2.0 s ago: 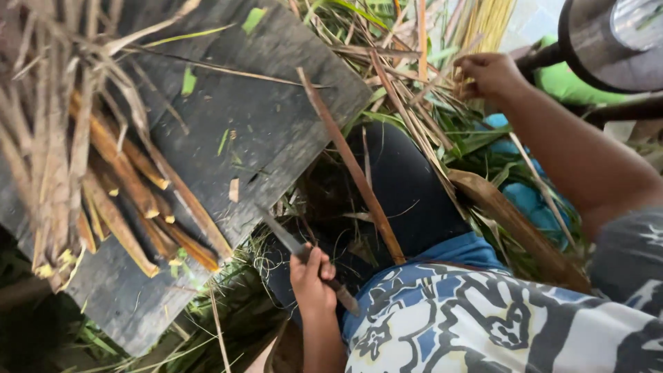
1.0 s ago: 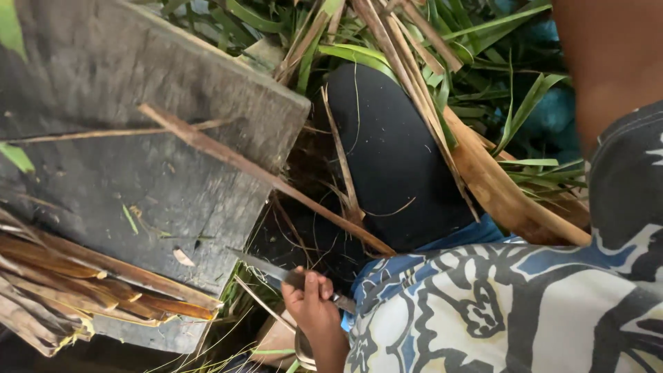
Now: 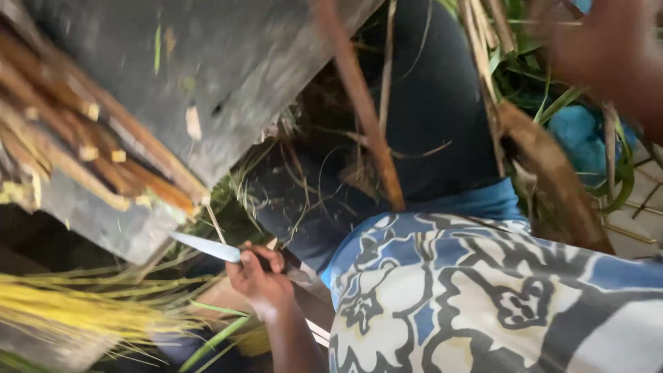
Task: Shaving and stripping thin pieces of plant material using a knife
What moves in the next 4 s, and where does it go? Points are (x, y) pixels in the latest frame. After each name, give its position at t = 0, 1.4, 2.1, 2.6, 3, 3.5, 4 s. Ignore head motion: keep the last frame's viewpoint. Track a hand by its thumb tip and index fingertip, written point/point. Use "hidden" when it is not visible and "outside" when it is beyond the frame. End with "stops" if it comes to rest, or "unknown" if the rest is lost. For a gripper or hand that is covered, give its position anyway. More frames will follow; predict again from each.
knife: (240, 257) (225, 244) (216, 240) (228, 229) (225, 235) (236, 231) (243, 225)
left hand: (246, 251)/(248, 245) (236, 241)/(238, 233) (223, 240)/(230, 231) (234, 228)/(238, 221) (234, 234)/(240, 228) (246, 233)/(253, 229) (253, 226)/(257, 221)
right hand: (502, 72)/(508, 26) (261, 147)/(271, 143) (282, 223)/(281, 214) (369, 196)/(333, 182) (357, 112)/(361, 95) outside (348, 147)/(327, 120)

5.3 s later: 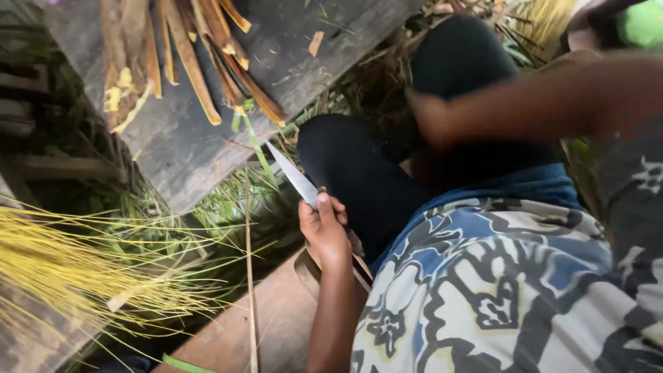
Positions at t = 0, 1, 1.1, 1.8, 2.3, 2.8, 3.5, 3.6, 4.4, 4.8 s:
knife: (312, 197) (298, 199) (295, 198) (293, 201) (296, 174) (338, 131) (422, 106) (420, 103) (437, 97) (448, 107)
dried palm leaflet with thin midrib: (236, 70) (236, 70) (236, 70) (225, 51) (251, 37) outside (252, 63) (252, 64) (223, 187) (192, 180)
left hand: (318, 194)/(324, 195) (306, 198)/(311, 193) (302, 198)/(307, 193) (301, 201)/(305, 195) (309, 176)/(313, 171) (345, 133)/(357, 133) (422, 123)/(405, 96) (424, 120)/(405, 92) (440, 114)/(429, 86) (442, 132)/(451, 126)
right hand: (428, 112)/(420, 112) (343, 165)/(332, 147) (364, 216)/(337, 206) (276, 133)/(274, 103) (364, 140)/(370, 131) (467, 85)/(472, 90) (429, 86)/(424, 98) (427, 92)/(427, 104) (438, 89)/(436, 95) (450, 104)/(464, 109)

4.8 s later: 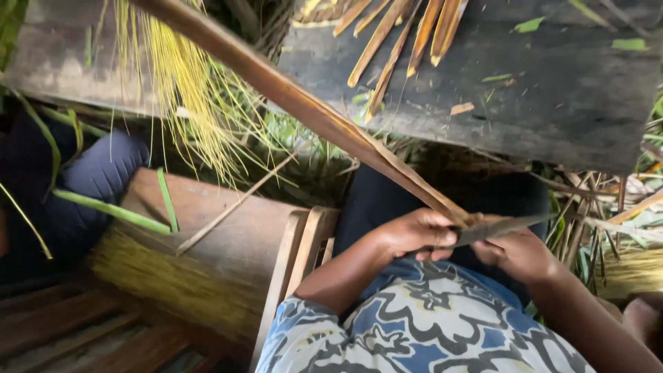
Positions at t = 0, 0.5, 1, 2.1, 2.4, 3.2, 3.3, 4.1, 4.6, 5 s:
knife: (474, 232) (485, 210) (470, 185) (425, 141) (419, 135) (412, 129) (410, 128) (394, 121) (353, 119) (318, 119)
dried palm leaflet with thin midrib: (300, 106) (447, 72) (447, 103) (403, 108) (405, 120) (416, 138) (426, 149) (447, 166) (493, 189) (527, 163)
left hand: (455, 241)/(464, 244) (464, 223)/(477, 201) (456, 200)/(466, 178) (420, 157)/(421, 136) (414, 150)/(416, 130) (404, 143)/(415, 129) (403, 143)/(414, 127) (388, 137)/(390, 120) (353, 130)/(349, 112) (317, 128)/(309, 115)
right hand: (480, 233)/(484, 245) (484, 210)/(483, 232) (480, 217)/(469, 220) (478, 230)/(463, 235) (493, 248)/(483, 249) (559, 301)/(548, 303) (563, 304)/(547, 306) (616, 330)/(606, 340) outside unknown

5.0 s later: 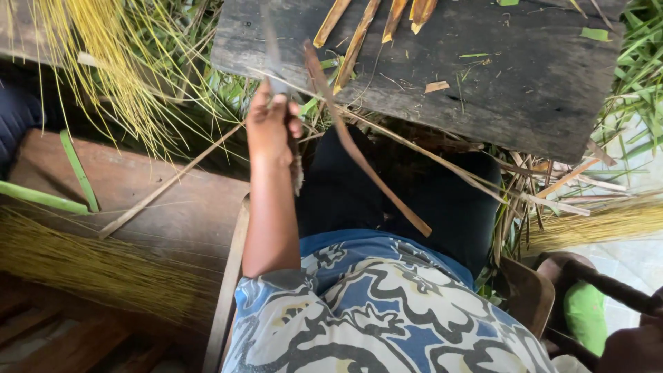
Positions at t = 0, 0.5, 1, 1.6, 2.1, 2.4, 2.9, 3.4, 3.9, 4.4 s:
knife: (279, 85) (331, 106) (469, 210) (477, 206) (472, 199) (470, 205) (454, 168) (463, 197) (447, 174) (455, 182)
dried palm leaflet with thin midrib: (492, 146) (568, 101) (442, 107) (442, 83) (445, 93) (442, 102) (432, 105) (461, 114) (437, 109) (437, 106)
left hand: (277, 96)/(266, 78) (335, 126)/(327, 99) (455, 217)/(475, 193) (464, 214)/(481, 187) (463, 207)/(476, 181) (464, 211)/(481, 187) (442, 180)/(454, 155) (450, 205)/(465, 180) (437, 187)/(449, 162) (444, 194)/(458, 166)

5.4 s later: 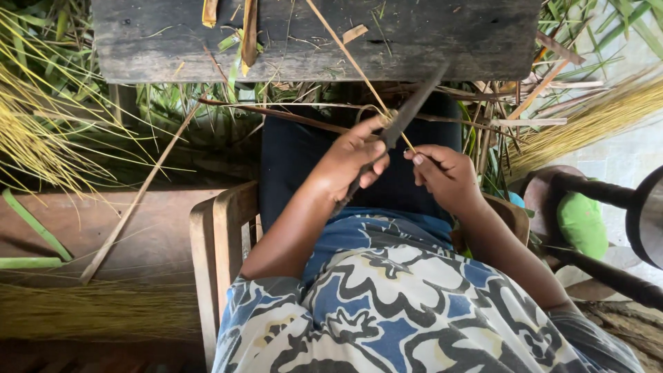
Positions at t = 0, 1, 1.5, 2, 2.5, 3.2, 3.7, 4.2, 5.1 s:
knife: (395, 128) (374, 121) (400, 149) (395, 143) (387, 134) (382, 130) (409, 160) (382, 127) (339, 106)
dried palm leaflet with thin midrib: (352, 60) (337, 64) (355, 60) (356, 60) (351, 63) (346, 62) (367, 65) (351, 75) (356, 110)
left hand: (383, 145)/(391, 116) (366, 138)/(372, 109) (390, 161)/(397, 133) (385, 160)/(395, 132) (381, 151)/(389, 124) (375, 147)/(383, 119) (398, 171)/(408, 144) (374, 144)/(380, 117) (334, 113)/(335, 88)
right hand: (417, 158)/(409, 153) (419, 160)/(411, 154) (414, 157)/(406, 154) (414, 162)/(406, 159) (414, 164)/(407, 163) (411, 168)/(406, 168) (420, 160)/(417, 165) (414, 166)/(410, 167) (408, 171)/(404, 173)

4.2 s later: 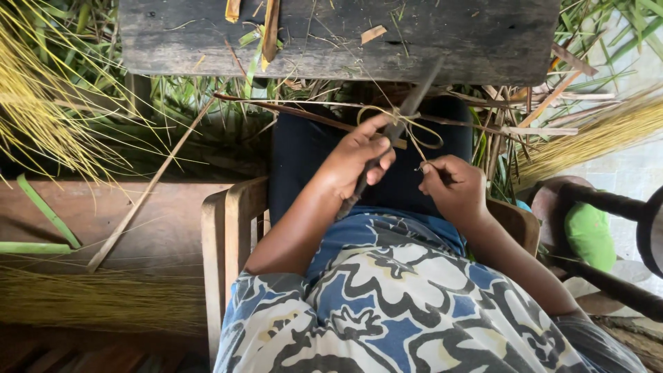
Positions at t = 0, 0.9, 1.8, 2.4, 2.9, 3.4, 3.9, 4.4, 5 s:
knife: (396, 126) (354, 104) (390, 130) (417, 152) (383, 130) (373, 117) (426, 160) (419, 145) (379, 119)
dried palm leaflet with thin midrib: (368, 75) (371, 109) (388, 105) (360, 74) (339, 74) (335, 78) (398, 76) (393, 75) (372, 78)
left hand: (387, 143)/(395, 117) (349, 111)/(351, 87) (387, 136)/(396, 112) (406, 161)/(416, 138) (382, 139)/(391, 112) (371, 125)/(377, 98) (419, 171)/(430, 141) (410, 157)/(419, 131) (378, 126)/(380, 100)
right hand: (426, 166)/(423, 167) (420, 171)/(416, 172) (423, 166)/(422, 156) (425, 163)/(419, 157) (424, 162)/(414, 158) (435, 156)/(426, 150) (436, 154)/(433, 162) (435, 156)/(426, 158) (423, 168)/(412, 165)

